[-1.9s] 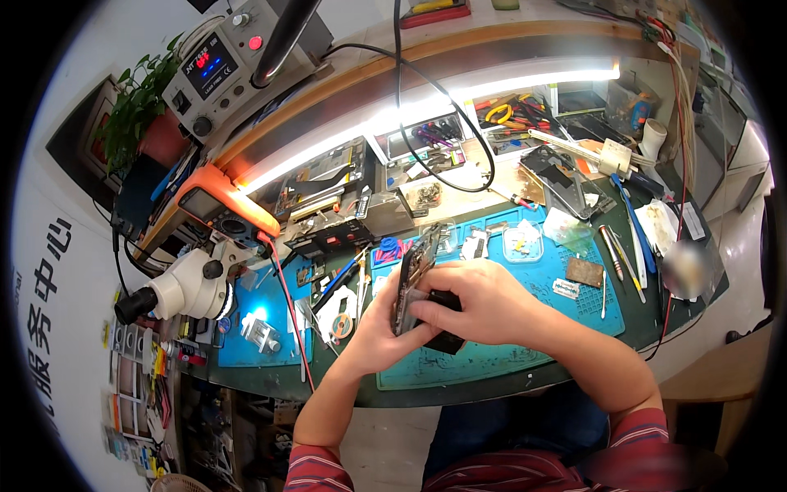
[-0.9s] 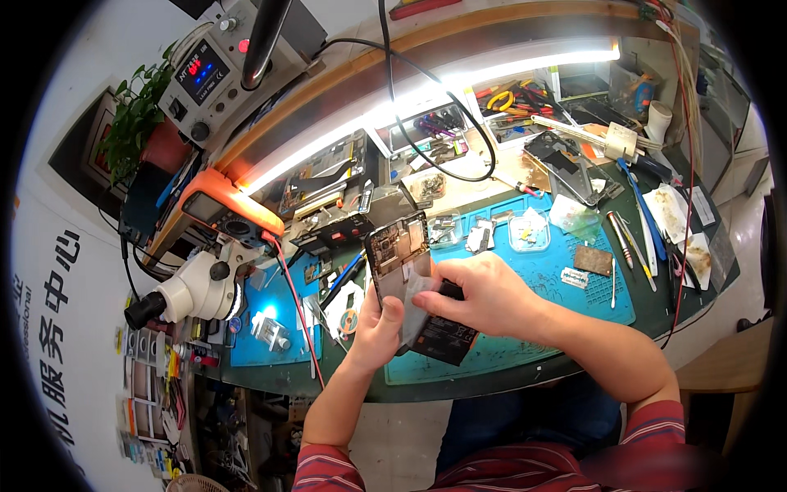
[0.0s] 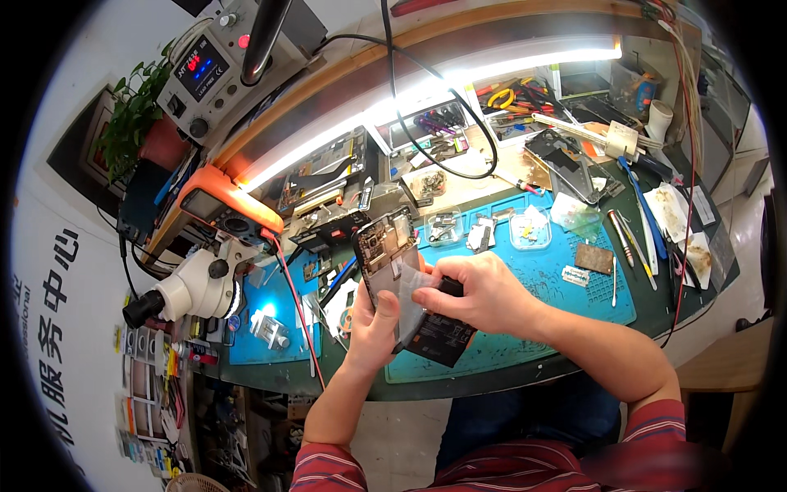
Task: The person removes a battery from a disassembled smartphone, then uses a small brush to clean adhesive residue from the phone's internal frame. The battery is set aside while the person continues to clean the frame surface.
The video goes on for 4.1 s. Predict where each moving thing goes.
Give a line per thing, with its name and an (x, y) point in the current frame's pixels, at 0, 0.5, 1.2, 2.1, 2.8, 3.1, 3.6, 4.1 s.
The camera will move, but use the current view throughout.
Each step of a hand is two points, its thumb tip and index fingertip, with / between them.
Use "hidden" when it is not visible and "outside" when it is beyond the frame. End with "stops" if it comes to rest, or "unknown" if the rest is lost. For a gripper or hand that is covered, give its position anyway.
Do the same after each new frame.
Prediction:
black phone battery with clear film: (445, 330) (445, 331) (446, 337) (441, 346) (431, 350) (435, 347) (447, 350) (435, 355)
smartphone internal frame: (390, 274) (390, 278) (396, 292) (390, 300) (377, 295) (379, 293) (389, 309) (372, 309)
left hand: (383, 295)/(404, 258) (377, 295)/(406, 261) (381, 294)/(401, 274) (375, 304)/(402, 286) (372, 309)/(391, 278) (371, 307)/(395, 276) (376, 315)/(397, 297) (364, 315)/(384, 291)
right hand: (418, 297)/(437, 293) (419, 300)/(435, 298) (417, 312)/(435, 305) (413, 322)/(431, 316) (410, 317)/(424, 322) (413, 317)/(428, 322) (416, 334)/(433, 323) (408, 331)/(424, 328)

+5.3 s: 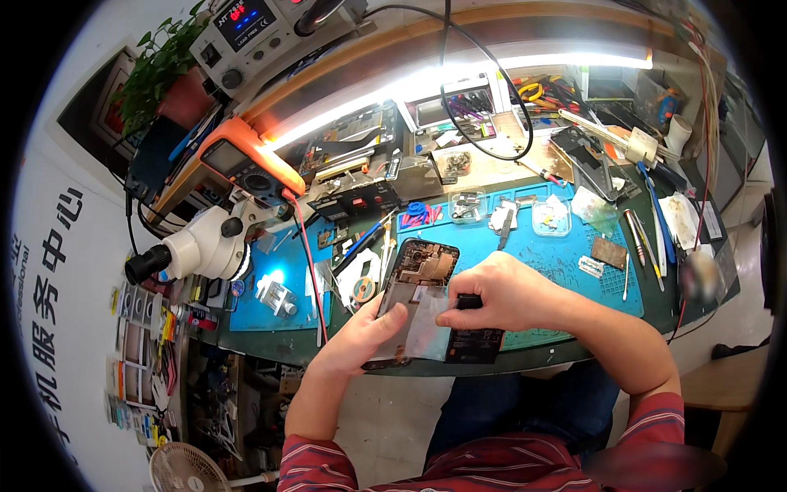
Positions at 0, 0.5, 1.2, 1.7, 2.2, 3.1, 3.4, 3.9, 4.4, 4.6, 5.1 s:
black phone battery with clear film: (475, 335) (450, 344) (459, 335) (474, 339) (464, 339) (447, 335) (455, 338) (468, 338) (468, 335) (463, 334) (507, 299)
smartphone internal frame: (411, 301) (381, 288) (383, 288) (398, 303) (378, 296) (349, 276) (343, 283) (360, 293) (347, 291) (339, 292) (253, 303)
left hand: (400, 303)/(420, 288) (375, 297)/(398, 272) (371, 290)/(400, 271) (392, 304)/(410, 292) (376, 296)/(397, 282) (335, 268)/(368, 253) (331, 273)/(367, 261) (357, 282)/(387, 278) (335, 279)/(371, 272) (326, 280)/(366, 273) (248, 289)/(279, 275)
right hand: (442, 322)/(462, 308) (426, 315)/(436, 315) (429, 310)/(443, 312) (441, 324)/(460, 312) (433, 315)/(451, 309) (431, 303)/(443, 304) (433, 307)/(449, 305) (439, 317)/(460, 307) (439, 311)/(461, 306) (438, 308)/(460, 301) (484, 256)/(496, 263)

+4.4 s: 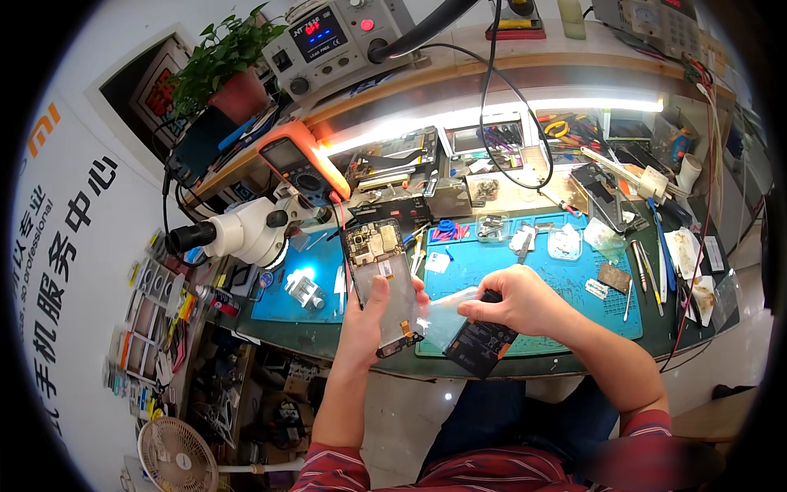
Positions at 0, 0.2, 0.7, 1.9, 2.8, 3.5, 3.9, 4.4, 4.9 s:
black phone battery with clear film: (483, 338) (480, 337) (521, 308) (552, 309) (534, 323) (547, 338) (548, 339) (556, 353) (548, 368)
smartphone internal frame: (384, 285) (376, 285) (289, 289) (470, 332) stops
left hand: (375, 274)/(404, 274) (366, 273)/(399, 274) (288, 276)/(317, 269) (521, 326)/(553, 308) (526, 347)/(535, 324) (537, 355)/(546, 328) (531, 355)/(543, 323) (547, 378)/(548, 331) (541, 389)/(543, 338)
right hand: (461, 313)/(480, 313) (460, 311)/(479, 309) (505, 268)/(514, 277) (569, 341)/(560, 329) (572, 367)/(561, 344) (589, 344)/(591, 329) (580, 344)/(585, 322) (579, 366)/(580, 342) (587, 361)/(567, 351)

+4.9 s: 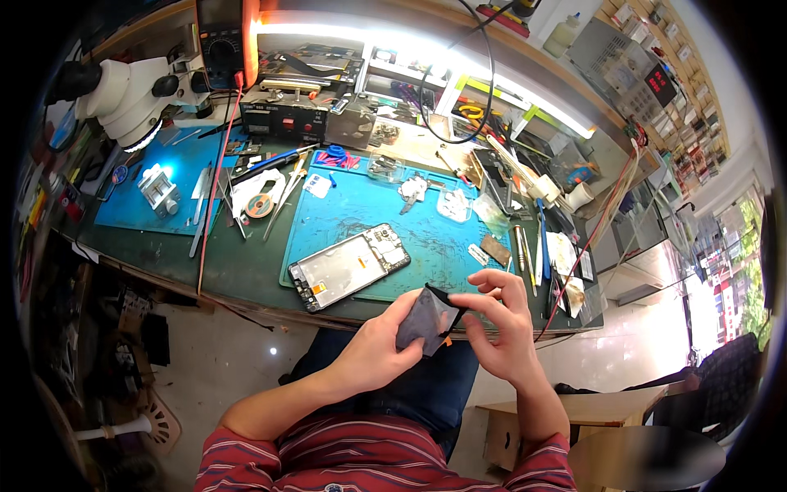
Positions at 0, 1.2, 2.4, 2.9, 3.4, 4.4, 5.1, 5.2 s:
black phone battery with clear film: (429, 320) (436, 332) (449, 383) (438, 380) (441, 352) (509, 207) stops
smartphone internal frame: (349, 267) (349, 267) (349, 267) (349, 267) (349, 267) (351, 267) (373, 224) (375, 201)
left hand: (419, 342)/(422, 289) (427, 353)/(438, 311) (433, 378)/(434, 387) (422, 389)/(426, 383) (425, 359)/(430, 356) (337, 322)/(317, 245) (333, 199)/(364, 202) (332, 153)/(394, 178)
right hand: (472, 318)/(457, 303) (468, 325)/(468, 298) (445, 363)/(445, 356) (477, 362)/(454, 360) (455, 364)/(448, 352) (525, 215)/(521, 217) (397, 229)/(390, 213) (397, 206)/(394, 191)

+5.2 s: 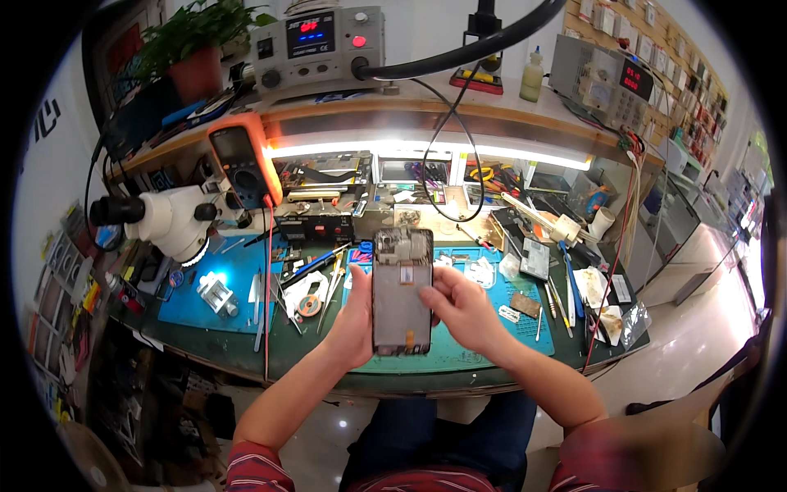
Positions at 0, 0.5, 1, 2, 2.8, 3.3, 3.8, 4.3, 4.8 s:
smartphone internal frame: (402, 292) (414, 284) (414, 279) (388, 256) (395, 253) (407, 261) (411, 271) (428, 256) (447, 239)
left hand: (356, 262)/(414, 268) (387, 267)/(422, 271) (393, 265)/(419, 263) (361, 235)/(393, 233) (372, 235)/(398, 232) (410, 283)/(400, 237) (403, 299)/(397, 260) (403, 294)/(398, 250) (391, 274)/(386, 231)
right hand: (422, 291)/(419, 277) (434, 266)/(445, 259) (434, 263)/(443, 259) (440, 270)/(444, 257) (417, 278)/(423, 258) (425, 311)/(427, 254) (422, 312)/(435, 263) (433, 295)/(437, 258) (443, 284)/(447, 243)

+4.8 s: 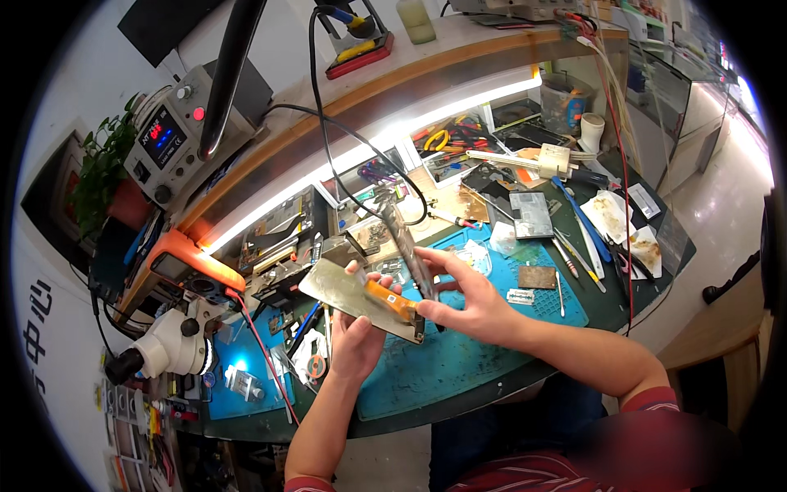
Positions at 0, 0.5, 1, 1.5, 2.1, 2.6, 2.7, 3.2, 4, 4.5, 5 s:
smartphone internal frame: (409, 252) (426, 244) (427, 248) (425, 251) (444, 351) (426, 357) stops
phone display panel with orange flex cable: (363, 300) (330, 286) (337, 278) (338, 280) (332, 280) (357, 284) (359, 287) (361, 291) (532, 282) (550, 237) (557, 323)
left hand: (363, 318)/(354, 264) (297, 289)/(334, 251) (301, 285)/(343, 247) (300, 283)/(344, 247) (298, 282)/(340, 246) (326, 284)/(364, 254) (330, 285)/(367, 258) (331, 286)/(367, 258) (338, 282)/(378, 266) (320, 283)/(341, 272) (316, 277)/(343, 269)
right hand: (424, 306)/(415, 253) (455, 267)/(419, 256) (454, 263)/(420, 262) (452, 262)/(419, 265) (473, 371)/(451, 325) (414, 330)/(394, 310) (409, 305)/(396, 296) (431, 280)/(423, 283) (568, 288)/(557, 283) (584, 251)/(574, 253) (595, 322)/(580, 322)

